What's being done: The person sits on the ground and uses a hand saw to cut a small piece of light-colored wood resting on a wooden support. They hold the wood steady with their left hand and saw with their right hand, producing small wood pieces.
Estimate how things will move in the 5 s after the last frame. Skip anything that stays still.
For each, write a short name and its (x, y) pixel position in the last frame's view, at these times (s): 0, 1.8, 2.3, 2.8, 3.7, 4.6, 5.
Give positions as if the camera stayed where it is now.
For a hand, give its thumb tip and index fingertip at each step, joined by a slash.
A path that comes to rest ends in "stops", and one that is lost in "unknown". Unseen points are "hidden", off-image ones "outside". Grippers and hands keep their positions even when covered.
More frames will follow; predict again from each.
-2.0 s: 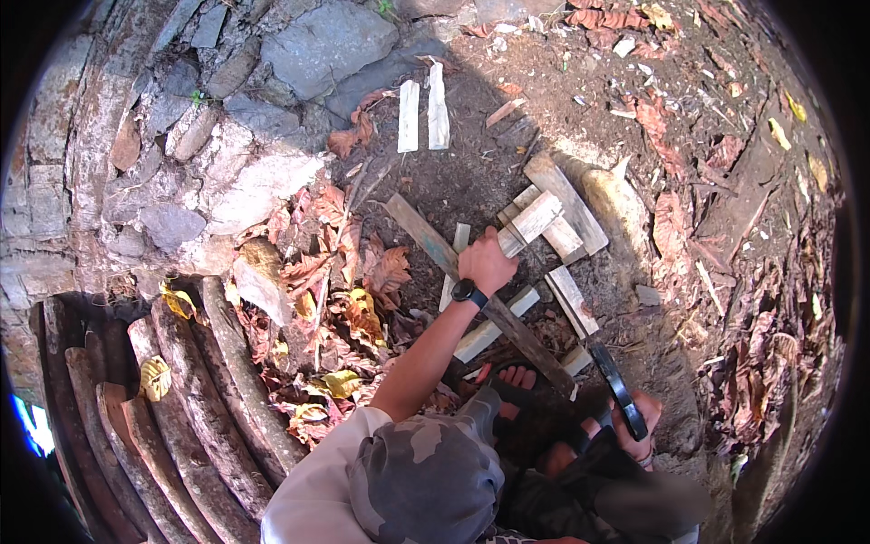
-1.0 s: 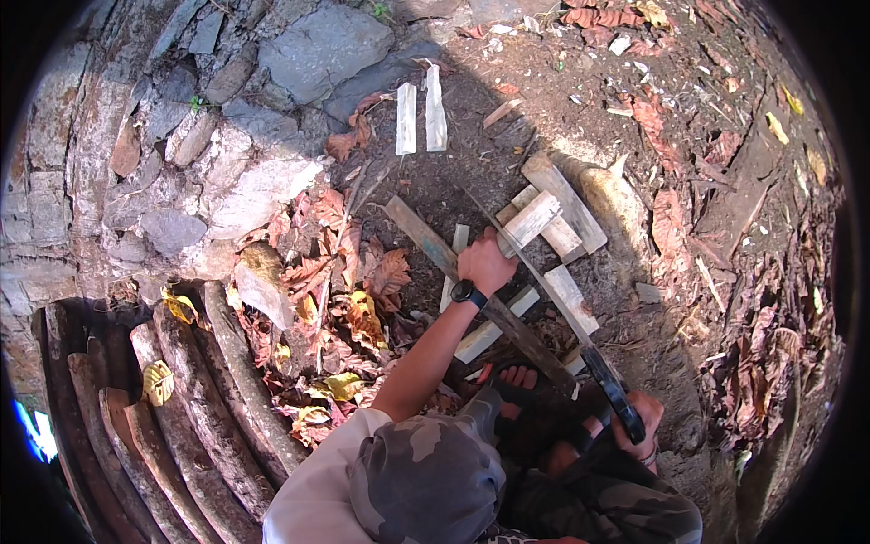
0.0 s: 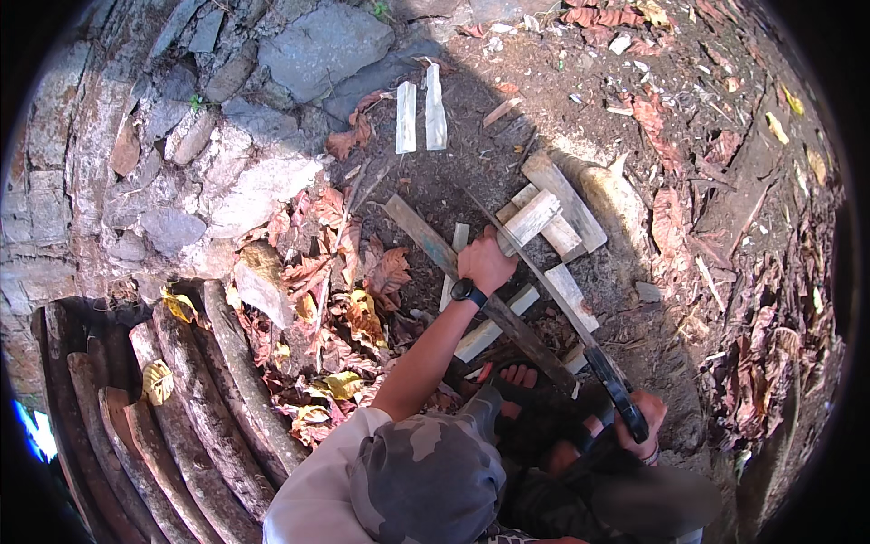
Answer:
left hand: (513, 254)/(492, 239) (425, 339)/(415, 309) (502, 276)/(477, 233) (513, 260)/(491, 241) (511, 259)/(489, 239) (391, 418)/(391, 405) (397, 371)/(378, 355)

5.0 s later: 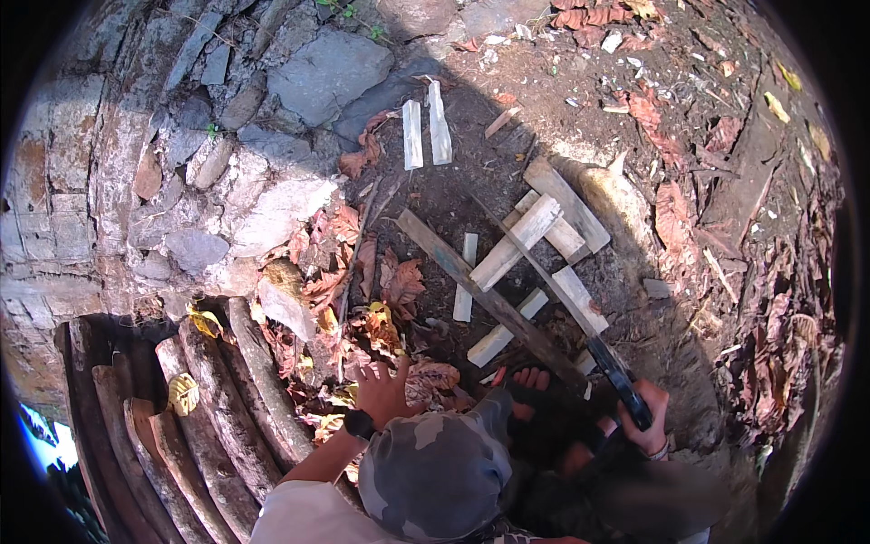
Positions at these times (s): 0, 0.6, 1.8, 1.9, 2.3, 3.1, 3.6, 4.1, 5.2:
hand saw with black handle: (575, 316) (574, 314) (560, 315) (559, 315) (559, 317) (582, 324) (559, 291) (567, 300) (611, 347)
left hand: (411, 378)/(393, 363) (437, 422)/(437, 416) (513, 263)/(494, 258) (511, 264)/(494, 260) (513, 264)/(495, 259) stops
right hand: (622, 405)/(631, 402) (622, 406)/(627, 402) (614, 417)/(621, 403) (616, 419)/(621, 403) (609, 420)/(623, 407) (635, 412)/(640, 413) (608, 384)/(615, 383) (615, 390)/(624, 389) (658, 443)/(662, 437)

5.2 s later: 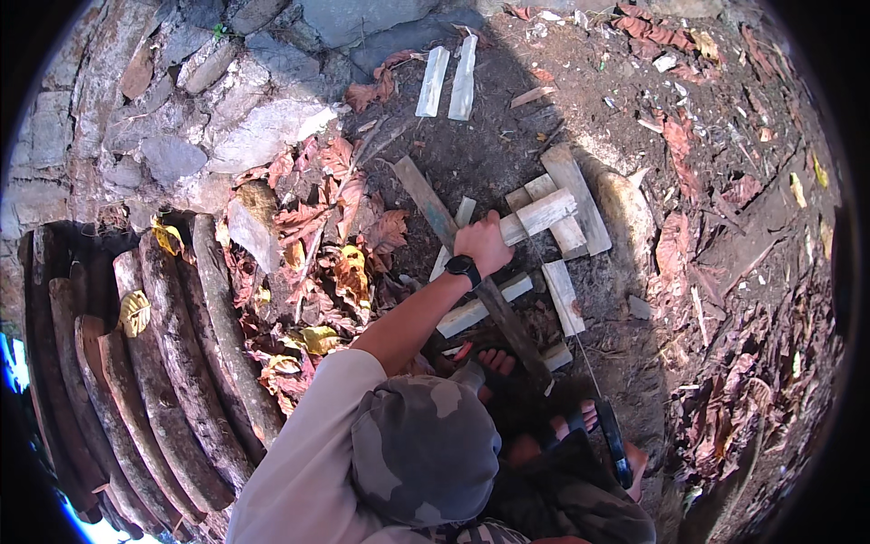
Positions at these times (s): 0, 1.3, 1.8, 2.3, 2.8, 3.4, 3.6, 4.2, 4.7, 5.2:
hand saw with black handle: (582, 351) (566, 319) (585, 348) (586, 356) (555, 303) (552, 286) (590, 353) (587, 352) (550, 282) (555, 286)
right hand: (605, 456)/(609, 452) (593, 419)/(602, 421) (604, 443)/(611, 442) (609, 456)/(611, 454) (586, 406)/(591, 406) (582, 393)/(589, 395) (607, 461)/(613, 459) (600, 450)/(607, 448) (582, 389)/(588, 391) (586, 394)/(591, 398)

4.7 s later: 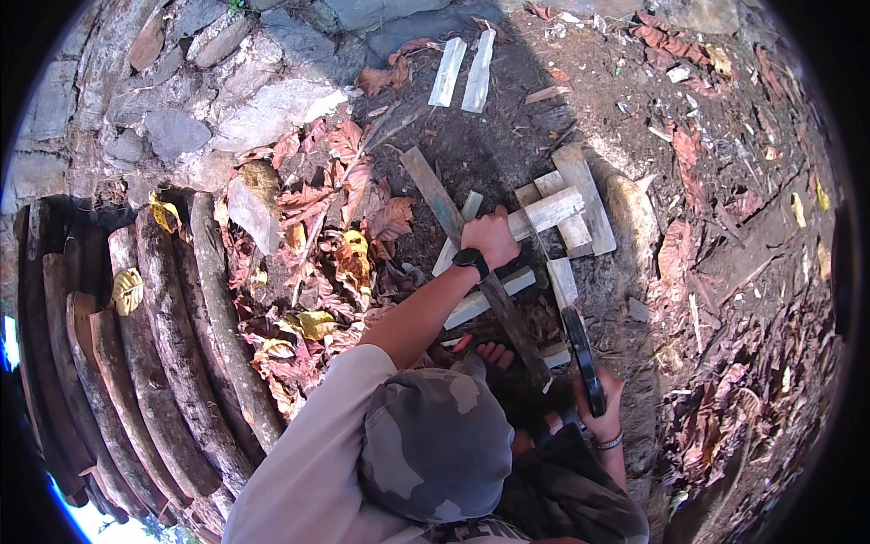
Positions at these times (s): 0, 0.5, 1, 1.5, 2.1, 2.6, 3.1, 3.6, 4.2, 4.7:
hand saw with black handle: (555, 279) (560, 283) (576, 336) (587, 351) (589, 349) (549, 270) (563, 308) (588, 353) (592, 352) (573, 304)
right hand: (580, 387)/(586, 389) (584, 392)/(589, 397) (591, 437)/(599, 439) (598, 454)/(606, 453) (601, 453)/(607, 452) (573, 382)/(584, 387) (585, 414)/(591, 415) (598, 456)/(605, 455) (607, 456)/(610, 458) (587, 412)/(591, 408)

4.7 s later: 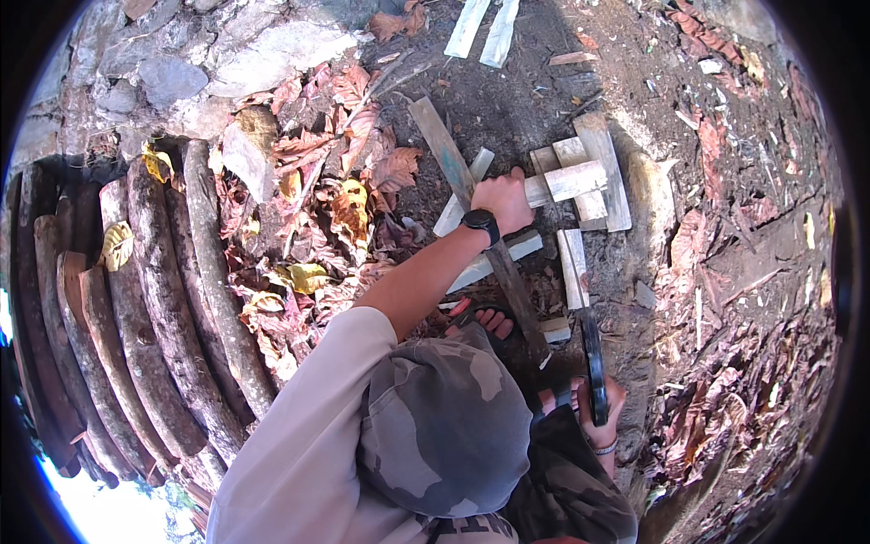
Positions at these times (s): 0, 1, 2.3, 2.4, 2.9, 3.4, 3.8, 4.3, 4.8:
hand saw with black handle: (579, 279) (589, 326) (567, 292) (565, 287) (565, 292) (574, 297) (571, 293) (573, 299) (578, 323)
light-colored wood block: (551, 186) (551, 179) (551, 161) (551, 161) (548, 164) (542, 167) stops
left hand: (527, 207)/(514, 186) (527, 209)/(514, 184) (511, 188)/(494, 163) (509, 186)/(493, 162) (506, 188)/(489, 166) (499, 184)/(483, 177) (503, 185)/(490, 184) (509, 189)/(497, 189) (515, 199)/(495, 179)
right hand: (582, 393)/(586, 390) (594, 425)/(599, 427) (583, 416)/(591, 418) (582, 416)/(590, 418) (577, 423)/(585, 424) (582, 419)/(588, 420) (579, 414)/(586, 415) (579, 418)/(587, 418) (587, 445)/(599, 447)

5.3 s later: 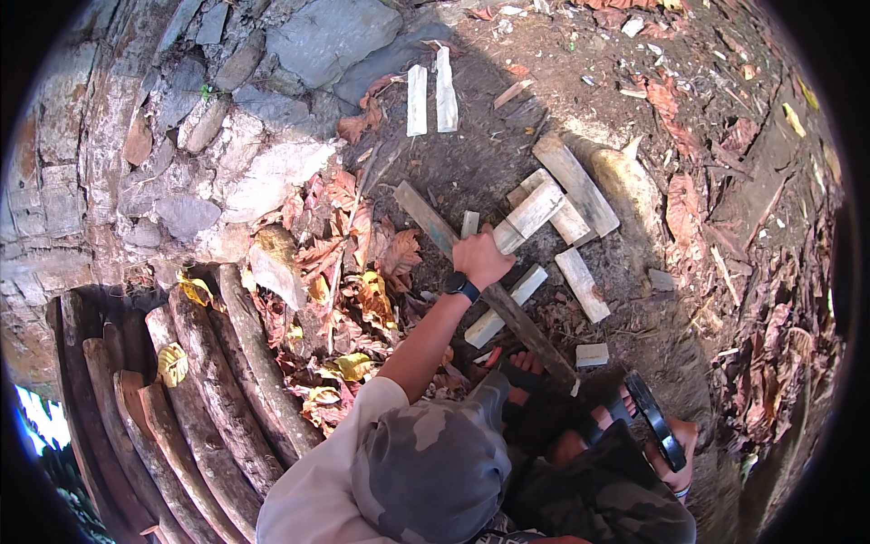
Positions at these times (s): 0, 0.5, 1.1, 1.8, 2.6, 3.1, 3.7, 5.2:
hand saw with black handle: (601, 337) (604, 336) (607, 335) (610, 331) (606, 332) (609, 329) (609, 329) (600, 318)
long dark wooden slat with teal paint mark: (488, 287) (488, 285) (490, 281) (498, 272) stops
left hand: (509, 256)/(487, 239) (497, 274)/(460, 240) (495, 271)/(477, 248) (497, 275)/(472, 233) (443, 281)/(425, 238) (519, 250)/(501, 232) stops
right hand: (647, 451)/(660, 448) (651, 443)/(661, 439) (649, 441)/(659, 438) (648, 440)/(658, 438) (646, 439)/(653, 439) (644, 441)/(652, 439) (645, 440)/(655, 438) (638, 425)/(647, 422)

